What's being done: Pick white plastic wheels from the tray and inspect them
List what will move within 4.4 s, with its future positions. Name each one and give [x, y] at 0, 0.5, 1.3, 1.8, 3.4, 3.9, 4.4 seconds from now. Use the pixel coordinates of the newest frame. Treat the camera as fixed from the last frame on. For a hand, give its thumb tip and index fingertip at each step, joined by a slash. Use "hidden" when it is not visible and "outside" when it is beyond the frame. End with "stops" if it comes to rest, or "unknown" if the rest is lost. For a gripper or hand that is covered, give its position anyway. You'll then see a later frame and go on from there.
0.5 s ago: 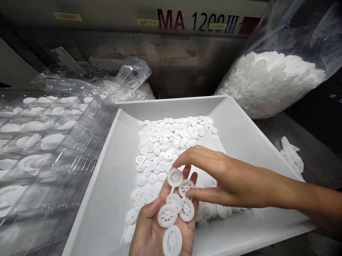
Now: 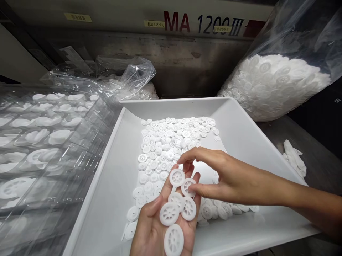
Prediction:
single white plastic wheel: [177, 177] [192, 158] hidden hidden hidden hidden hidden
right hand: [192, 192]/[178, 168] [193, 174]/[188, 156] [192, 199]/[182, 183] [195, 222]/[187, 199] [188, 188]/[182, 173] [194, 223]/[192, 218] [189, 245]/[185, 238]

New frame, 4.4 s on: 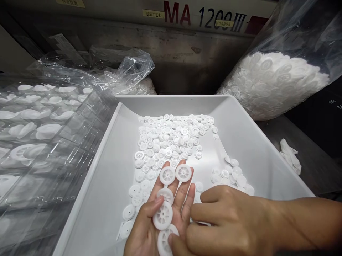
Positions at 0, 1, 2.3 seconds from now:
handful of white plastic wheels: hidden [164, 191] [176, 193]
right hand: [188, 246]/[183, 238] [198, 207]/[209, 211] [189, 233]/[177, 225]

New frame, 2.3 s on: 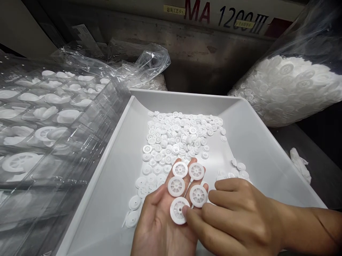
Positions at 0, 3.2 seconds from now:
right hand: [203, 226]/[187, 218] [214, 127]/[206, 123]

